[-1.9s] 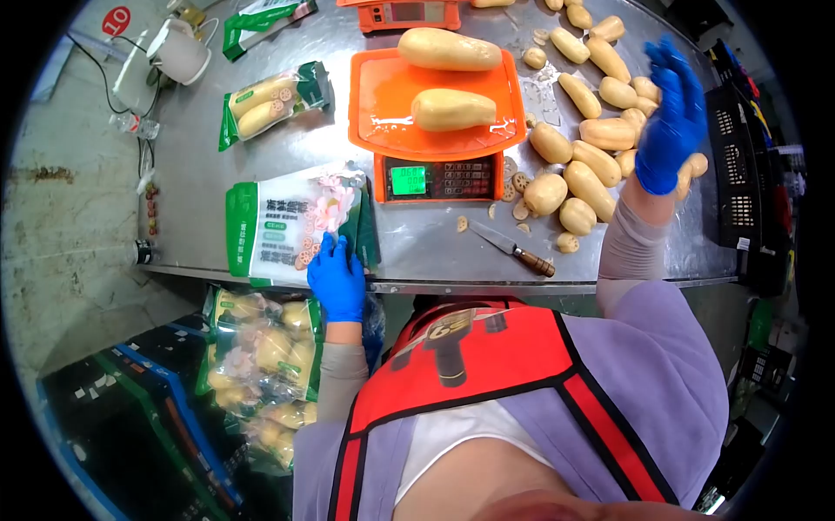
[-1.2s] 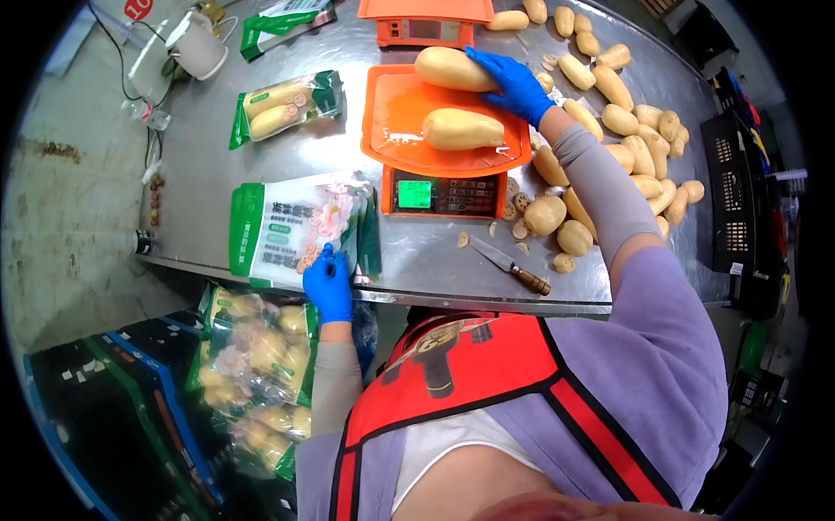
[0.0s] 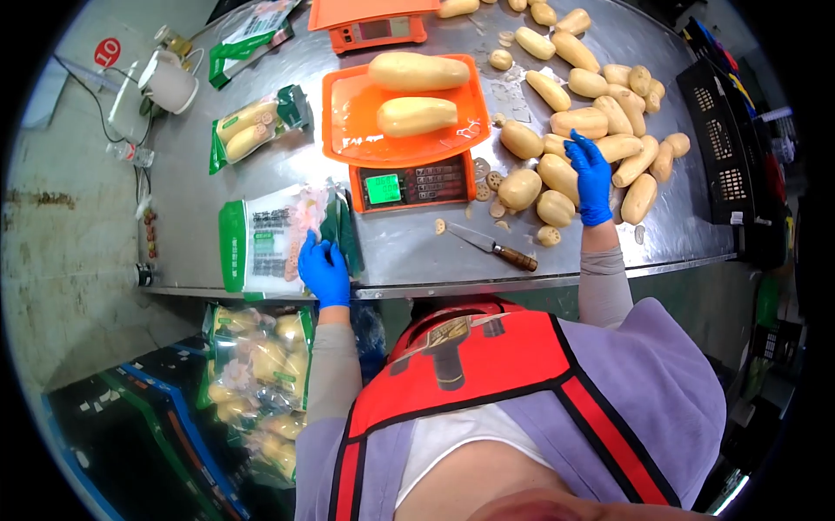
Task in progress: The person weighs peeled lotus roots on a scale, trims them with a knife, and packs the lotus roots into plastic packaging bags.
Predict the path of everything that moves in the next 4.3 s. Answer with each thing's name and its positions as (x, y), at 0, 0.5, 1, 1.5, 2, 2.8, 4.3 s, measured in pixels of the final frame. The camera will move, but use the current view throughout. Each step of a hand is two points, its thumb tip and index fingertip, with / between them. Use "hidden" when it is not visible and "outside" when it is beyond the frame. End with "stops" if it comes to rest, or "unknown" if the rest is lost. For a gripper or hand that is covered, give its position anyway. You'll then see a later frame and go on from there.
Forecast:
medium peeled lotus root: (416, 116) (416, 116) (416, 116) (416, 116) (414, 117) (523, 106) (521, 111)
right hand: (571, 148)/(571, 134) (625, 165)/(624, 154) (592, 179)/(595, 167) (486, 172)/(492, 137) (428, 135)/(416, 89) (519, 118)/(535, 92) (546, 217)/(568, 183)

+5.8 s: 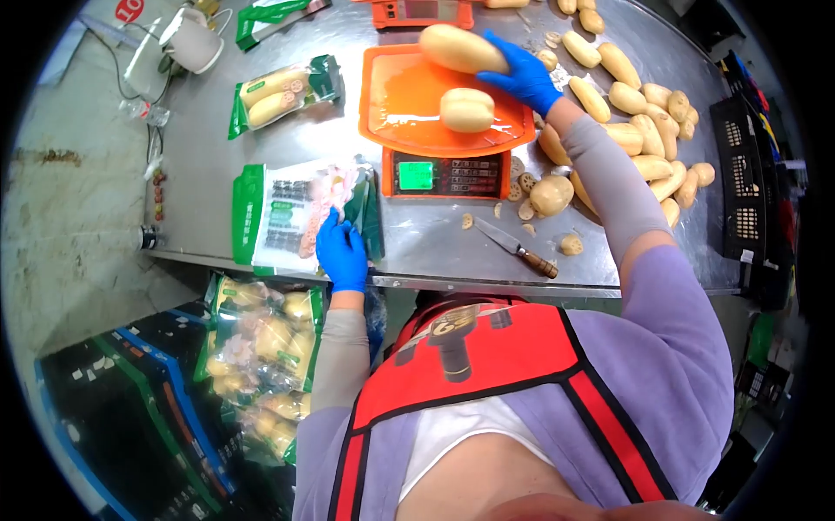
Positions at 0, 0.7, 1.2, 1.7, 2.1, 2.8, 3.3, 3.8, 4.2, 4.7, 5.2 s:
long peeled lotus root: (463, 51) (400, 232) (380, 229) (389, 218) (381, 200) (419, 230) (410, 222) (380, 203) (336, 201) (328, 205) (315, 194)
green and clear plastic packaging bag: (307, 216) (303, 215) (314, 213) (316, 210) (318, 210) (318, 213) (317, 210) (302, 215) (320, 204) (330, 194) (323, 211)
left hand: (352, 231)/(346, 227) (325, 234)/(324, 232) (360, 239)/(355, 239) (364, 240)/(358, 239) (365, 243)/(361, 243) (358, 238)/(355, 240) (356, 238)/(354, 237) (354, 227)/(350, 227) (382, 232)/(379, 228) (303, 249)/(304, 249) (336, 243)/(341, 252)
right hand: (483, 76)/(488, 34) (409, 240)/(410, 218) (372, 262)/(368, 199) (385, 258)/(377, 199) (369, 248)/(369, 189) (427, 246)/(423, 201) (438, 233)/(428, 211) (386, 234)/(393, 193) (371, 227)/(360, 220) (367, 190)/(348, 204) (337, 196)/(327, 201)

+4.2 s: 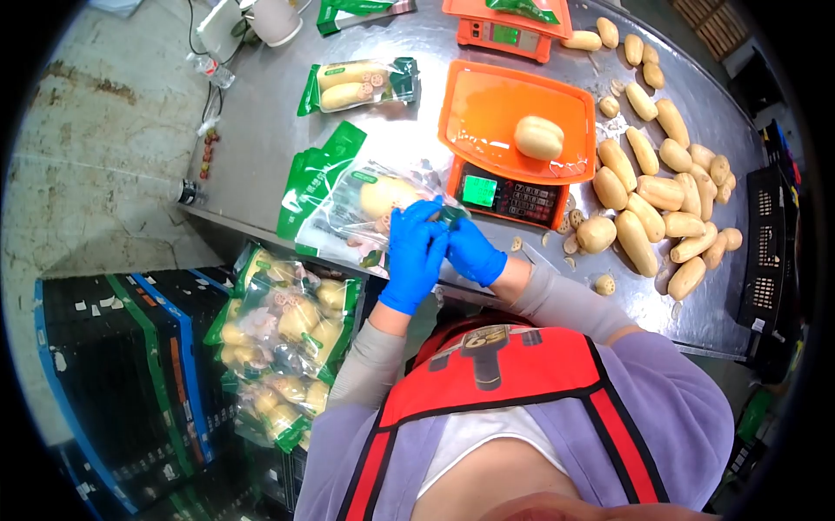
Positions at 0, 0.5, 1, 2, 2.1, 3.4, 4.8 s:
long peeled lotus root: (395, 199) (386, 201) (373, 188) (364, 190) stops
short round lotus root: (539, 138) (539, 138) (539, 138) (539, 138) (539, 138) (380, 236) (335, 225)
green and clear plastic packaging bag: (385, 197) (392, 191) (381, 206) (379, 215) (379, 215) (368, 216) (357, 214)
left hand: (446, 235)/(443, 231) (357, 237)/(356, 237) (393, 238)/(396, 248) (385, 309)/(376, 311) (383, 321)/(374, 320) (400, 273)/(407, 281) (389, 263)/(402, 272)
right hand: (433, 229)/(422, 220) (437, 193)/(414, 203) (401, 194)/(389, 196) (551, 180)/(556, 152) (560, 165)/(569, 128) (391, 250)/(400, 262) (382, 239)/(376, 228)

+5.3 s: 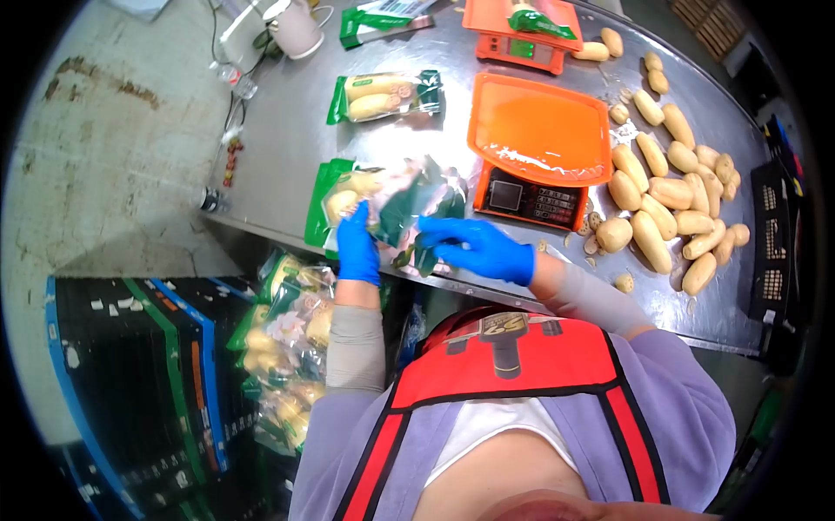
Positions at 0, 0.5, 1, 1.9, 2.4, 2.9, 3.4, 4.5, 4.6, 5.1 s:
long peeled lotus root: (374, 181) (383, 87) (375, 77) (373, 91) stops
short round lotus root: (343, 206) (355, 126) (352, 110) (358, 113) stops
large thick lotus root: (677, 125) (677, 125) (677, 125) (672, 119) (691, 137) (582, 250) (550, 226) (599, 245) stops
green and clear plastic packaging bag: (393, 208) (386, 114) (371, 99) (379, 104) stops
wooden-handled knife: (578, 280) (578, 280) (578, 280) (578, 280) (578, 280) (579, 279) (580, 278) (661, 250) (658, 253) (650, 255)
left hand: (365, 202)/(370, 197) (387, 125)/(391, 124) (388, 107)/(381, 115) (367, 229)/(360, 220) (396, 209)/(391, 196) (562, 193)/(592, 224) (544, 225)/(544, 209) (603, 257)/(599, 225) (604, 260)/(600, 227) (604, 267)/(597, 226)
right hand: (442, 253)/(425, 225) (609, 262)/(611, 249) (628, 282)/(631, 272) (666, 132)/(682, 114) (685, 148)/(698, 132) (595, 266)/(598, 231) (573, 286)/(584, 274) (649, 266)/(667, 235) (647, 267)/(663, 236) (638, 268)/(652, 241)

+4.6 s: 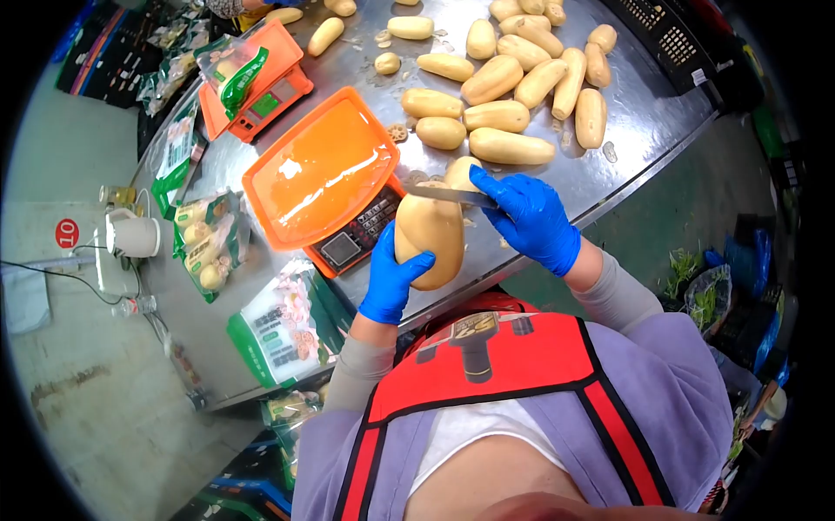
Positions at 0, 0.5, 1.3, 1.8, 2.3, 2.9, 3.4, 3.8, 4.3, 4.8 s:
large thick lotus root: (429, 236) (436, 231) (441, 229) (431, 234) (427, 225) (562, 180) (482, 227) (473, 229) (429, 219) (327, 223)
wooden-handled knife: (479, 199) (469, 211) (481, 216) (507, 209) (465, 242) stops
left hand: (432, 255)/(417, 215) (445, 253)/(416, 214) (454, 256)/(418, 212) (438, 264)/(406, 216) (397, 207)/(424, 197) (371, 186)/(431, 172) (403, 197)/(460, 182) (388, 199)/(441, 181) (394, 211)/(423, 191) (351, 235)/(363, 208)
right hand: (492, 208)/(474, 171) (484, 218)/(468, 187) (494, 225)/(479, 191) (514, 217)/(514, 212) (478, 237)/(460, 195) (527, 259)/(528, 145) (450, 282)/(474, 175) (450, 300)/(463, 183) (422, 283)/(441, 167) (361, 276)/(341, 161)

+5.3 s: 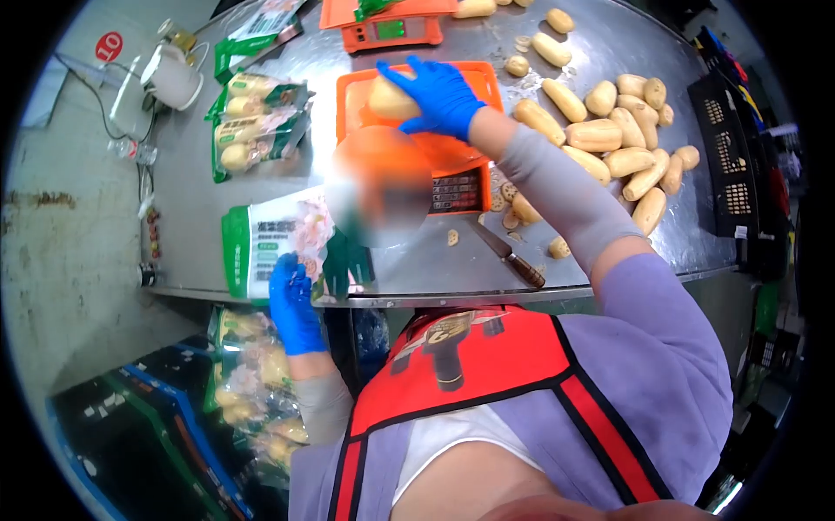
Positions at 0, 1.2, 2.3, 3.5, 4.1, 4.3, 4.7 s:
large thick lotus root: (411, 95) (416, 97) (361, 190) (347, 253) (345, 259) (342, 231) (328, 227)
green and clear plastic packaging bag: (295, 245) (295, 245) (295, 245) (294, 235) (276, 241) (283, 235) (285, 228)
left hand: (280, 272)/(282, 257) (337, 276)/(321, 260) (287, 233)/(315, 214) (327, 263)/(329, 273) (319, 252)/(312, 248) (336, 255)/(329, 253) (351, 267)/(346, 262)
right hand: (401, 120)/(377, 65) (555, 142)/(562, 115) (400, 176)/(366, 191) (371, 269)/(355, 243) (365, 282)/(355, 233) (358, 232)/(352, 219) (355, 230)/(343, 236)

